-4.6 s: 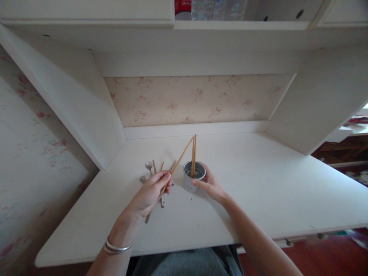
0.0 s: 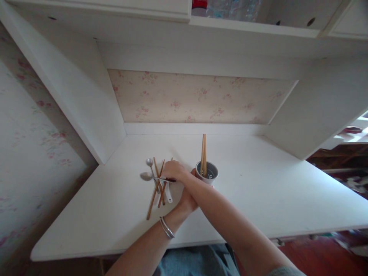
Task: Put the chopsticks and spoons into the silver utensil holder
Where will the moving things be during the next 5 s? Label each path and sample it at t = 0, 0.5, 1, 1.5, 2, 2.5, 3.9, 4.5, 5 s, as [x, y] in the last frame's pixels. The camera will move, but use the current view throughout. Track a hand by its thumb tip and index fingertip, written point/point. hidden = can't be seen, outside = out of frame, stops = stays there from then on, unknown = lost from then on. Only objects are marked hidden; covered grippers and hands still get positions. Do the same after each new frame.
wooden chopstick: [165, 184] [170, 158] [201, 133] [215, 155] [210, 156] [210, 156] [211, 156] [208, 157] hidden
right hand: [165, 173]/[167, 171] [171, 152]/[170, 146] [203, 133]/[221, 110] [216, 151]/[212, 150] [212, 151]/[206, 155] [211, 155]/[206, 157] [211, 162]/[206, 163] stops

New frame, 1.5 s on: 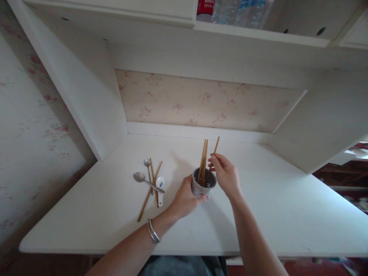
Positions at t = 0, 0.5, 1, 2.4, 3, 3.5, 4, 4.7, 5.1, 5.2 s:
wooden chopstick: [212, 161] [207, 161] [207, 161] [208, 162] [205, 162] hidden hidden hidden hidden hidden
wooden chopstick: [150, 191] [150, 191] [150, 191] [150, 191] [150, 191] [150, 191] [151, 191] [168, 191] [182, 159] [183, 151]
left hand: [209, 197]/[203, 177] [210, 198]/[203, 177] [209, 198]/[202, 176] [210, 199]/[203, 176] [211, 199]/[205, 176] [208, 202]/[197, 175] [149, 199]/[144, 202] [170, 193]/[167, 202] [181, 172]/[183, 168] [185, 166]/[185, 159]
right hand: [213, 157]/[210, 155] [209, 157]/[204, 160] [208, 160]/[203, 162] [208, 168]/[203, 169] stops

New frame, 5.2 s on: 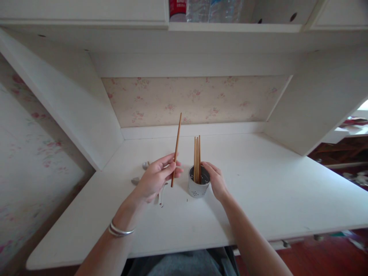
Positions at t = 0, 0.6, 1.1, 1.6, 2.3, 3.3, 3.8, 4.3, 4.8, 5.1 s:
wooden chopstick: [177, 150] [187, 143] [189, 152] [193, 160] [193, 160] hidden hidden hidden hidden hidden
wooden chopstick: [152, 183] [152, 183] [152, 183] [152, 183] [152, 183] [152, 183] [153, 183] [153, 155] [179, 127] [211, 146]
left hand: [178, 165]/[179, 158] [191, 151]/[191, 151] [193, 160]/[192, 157] [195, 163]/[197, 161] [195, 163]/[199, 166] [200, 179]/[198, 171] [205, 191]/[196, 169] [198, 182]/[199, 175] [206, 190]/[199, 171] [207, 190]/[198, 169]
right hand: [204, 163]/[198, 164] [203, 164]/[197, 165] [202, 165]/[195, 166] [202, 165]/[196, 166] [202, 164]/[195, 165] [167, 162]/[165, 164] [148, 176]/[149, 173] [153, 145]/[155, 146] [184, 125]/[183, 131] [214, 141]/[213, 145]

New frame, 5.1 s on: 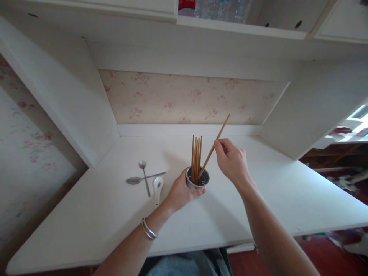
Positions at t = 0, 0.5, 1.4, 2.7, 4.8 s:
wooden chopstick: [213, 147] [200, 161] hidden hidden hidden
metal spoon with oval bowl: [145, 178] [145, 178] [145, 178] [150, 156] [190, 166]
left hand: [206, 191]/[197, 170] [206, 192]/[197, 169] [186, 186]/[182, 178] [134, 156]/[134, 161] [205, 187]/[192, 167]
right hand: [216, 142]/[214, 147] [203, 159]/[201, 164] [196, 186]/[200, 165] [196, 187]/[200, 165] [136, 177]/[140, 176]

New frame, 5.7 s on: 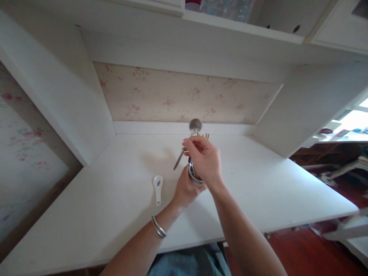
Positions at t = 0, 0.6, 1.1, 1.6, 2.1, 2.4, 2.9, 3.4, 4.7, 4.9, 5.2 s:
silver utensil holder: [196, 176] [201, 175] [201, 175] [203, 176] [203, 179] [203, 179] [205, 180] [208, 180] [242, 157] stops
metal spoon with round bowl: [187, 146] [213, 163] [211, 163] [260, 150] stops
white ceramic spoon: [158, 188] [158, 188] [158, 188] [158, 188] [159, 188] [159, 188] [171, 170] [204, 158] [247, 149] stops
left hand: [209, 184]/[199, 169] [210, 184]/[198, 167] [209, 185]/[197, 168] [211, 184]/[202, 165] [171, 181]/[168, 187] [158, 181]/[153, 192] [165, 161]/[162, 170] [203, 153]/[197, 159] [181, 175]/[181, 183] [182, 177]/[181, 185] [184, 179]/[182, 186]
right hand: [188, 141]/[185, 143] [214, 162]/[212, 164] [211, 162]/[208, 163] [204, 172]/[205, 162] [197, 182]/[201, 166] [197, 182]/[201, 166] [197, 182]/[201, 166] [197, 183]/[202, 167] [238, 155]/[246, 152] [235, 159]/[242, 154] [237, 170]/[243, 165]

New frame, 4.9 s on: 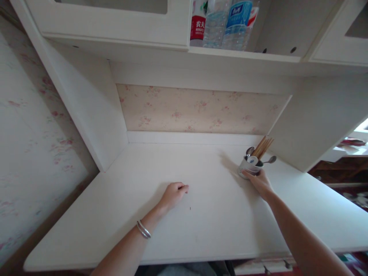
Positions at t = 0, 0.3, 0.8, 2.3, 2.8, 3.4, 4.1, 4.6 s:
right hand: [243, 171]/[250, 166] [244, 182]/[252, 178] [183, 178]/[183, 184] [186, 182]/[185, 190] stops

